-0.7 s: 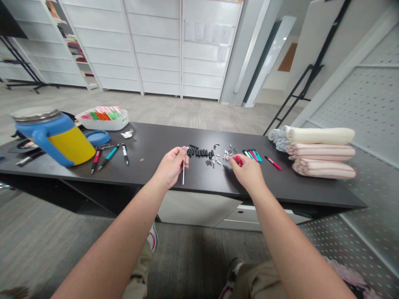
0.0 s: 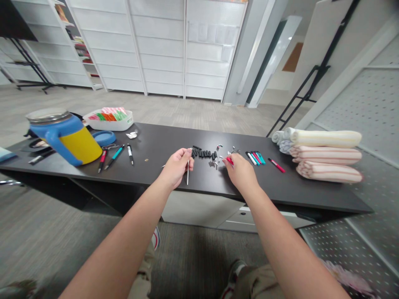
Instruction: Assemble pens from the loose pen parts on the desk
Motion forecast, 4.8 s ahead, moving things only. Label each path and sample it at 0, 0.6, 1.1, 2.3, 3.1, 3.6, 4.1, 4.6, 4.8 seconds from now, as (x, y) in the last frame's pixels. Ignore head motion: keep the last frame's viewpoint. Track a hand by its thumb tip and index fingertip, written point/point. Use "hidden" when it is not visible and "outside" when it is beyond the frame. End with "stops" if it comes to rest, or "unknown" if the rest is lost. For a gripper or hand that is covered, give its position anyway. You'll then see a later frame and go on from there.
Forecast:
white pen refill: (188, 169) (188, 169) (188, 169) (187, 169) (189, 171) (201, 163) (198, 157) (204, 157) (203, 155)
red pen barrel: (229, 160) (243, 162) (247, 165) (225, 156) (230, 164) (227, 166) (224, 167) (229, 165) (229, 165)
left hand: (193, 149)/(191, 157) (194, 149)/(191, 158) (195, 151)/(192, 159) (193, 149)/(190, 159) (203, 153)/(200, 160) (200, 149)/(204, 150) (190, 149)/(191, 147) (197, 149)/(197, 148) (199, 148)/(202, 150)
right hand: (225, 160)/(225, 162) (237, 163)/(239, 167) (241, 173)/(240, 173) (221, 158)/(223, 160) (216, 161)/(214, 163) (213, 165)/(212, 164) (210, 168)/(211, 169) (213, 165)/(215, 166) (214, 163)/(215, 166)

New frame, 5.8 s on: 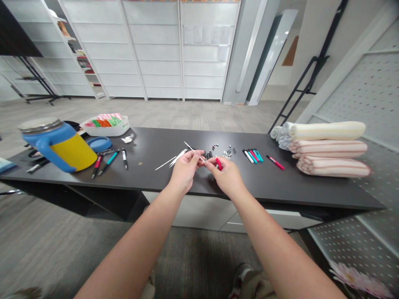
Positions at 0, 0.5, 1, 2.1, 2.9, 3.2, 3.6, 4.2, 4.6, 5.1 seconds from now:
white pen refill: (196, 152) (195, 153) (197, 156) (199, 158) (197, 159) (196, 158) (197, 157) (191, 162) (189, 154) (193, 154)
red pen barrel: (219, 164) (221, 164) (224, 163) hidden (223, 167) (213, 170) (208, 168) (205, 171) stops
left hand: (202, 151)/(204, 153) (204, 153)/(204, 155) (202, 154)/(206, 158) (199, 155)/(203, 158) (197, 156)/(200, 158) (193, 155)/(196, 154) (195, 155)/(198, 155) (187, 153)/(188, 154) (187, 152)/(190, 152) (194, 152)/(198, 153)

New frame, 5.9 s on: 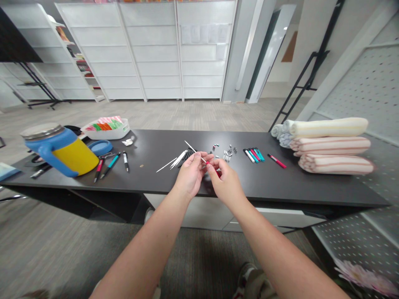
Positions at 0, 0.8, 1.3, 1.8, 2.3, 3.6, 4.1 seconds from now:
white pen refill: (196, 152) (198, 154) (198, 154) (200, 154) (201, 155) (206, 160) (206, 160)
red pen barrel: (213, 167) (218, 169) (221, 170) (218, 169) (214, 168) (210, 165) (210, 165)
left hand: (201, 152)/(205, 155) (204, 154)/(208, 156) (203, 154)/(207, 156) (207, 155)/(211, 159) (204, 152)/(212, 157) (212, 157)/(218, 161) (212, 157)/(218, 162)

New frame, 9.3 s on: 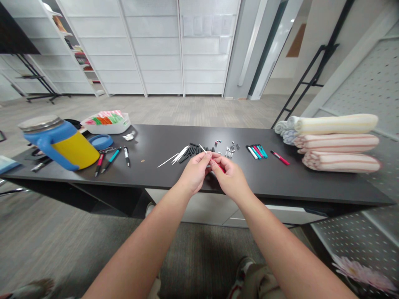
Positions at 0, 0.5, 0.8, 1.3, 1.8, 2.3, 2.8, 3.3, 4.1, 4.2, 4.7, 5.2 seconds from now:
white pen refill: (208, 155) (208, 156) (209, 156) (211, 154) (210, 154) (208, 155) (208, 155) (209, 156) (210, 155) (211, 155) (231, 152) (228, 158)
red pen barrel: (218, 164) (215, 162) (218, 164) (213, 163) (212, 162) (212, 163) (211, 163) (212, 162) (213, 161) (215, 160) (223, 156) (216, 160)
left hand: (214, 152)/(218, 157) (213, 152)/(219, 157) (213, 152)/(219, 156) (214, 153)/(220, 156) (214, 153)/(219, 157) (213, 153)/(218, 157) (214, 153)/(218, 157) (214, 154)/(220, 155) (215, 153)/(221, 156) (216, 153)/(222, 155) (222, 160)/(223, 158) (214, 161)/(216, 162)
right hand: (211, 162)/(208, 166) (213, 160)/(208, 165) (212, 160)/(208, 164) (214, 159)/(209, 164) (212, 160)/(209, 166) (211, 162)/(208, 167) (211, 161)/(209, 167) (213, 160)/(211, 164) (212, 161)/(210, 164) (214, 160)/(211, 163) (220, 156)/(219, 159) (225, 156)/(224, 158)

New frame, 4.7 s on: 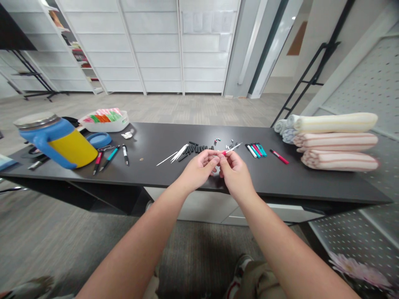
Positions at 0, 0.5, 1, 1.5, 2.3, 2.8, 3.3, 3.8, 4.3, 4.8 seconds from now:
white pen refill: (231, 150) (227, 156) (225, 158) stops
red pen barrel: (222, 154) (215, 158) (212, 159) (213, 158) (212, 159) (212, 159) (213, 160) (213, 159) (212, 159) (206, 161)
left hand: (221, 159)/(222, 156) (213, 160)/(215, 160) (210, 156)/(211, 160) (211, 156)/(210, 161) (210, 157)/(210, 162) (210, 157)/(210, 161) (212, 158)/(210, 163) (212, 158)/(211, 162) (211, 157)/(210, 162) (214, 160)/(209, 164)

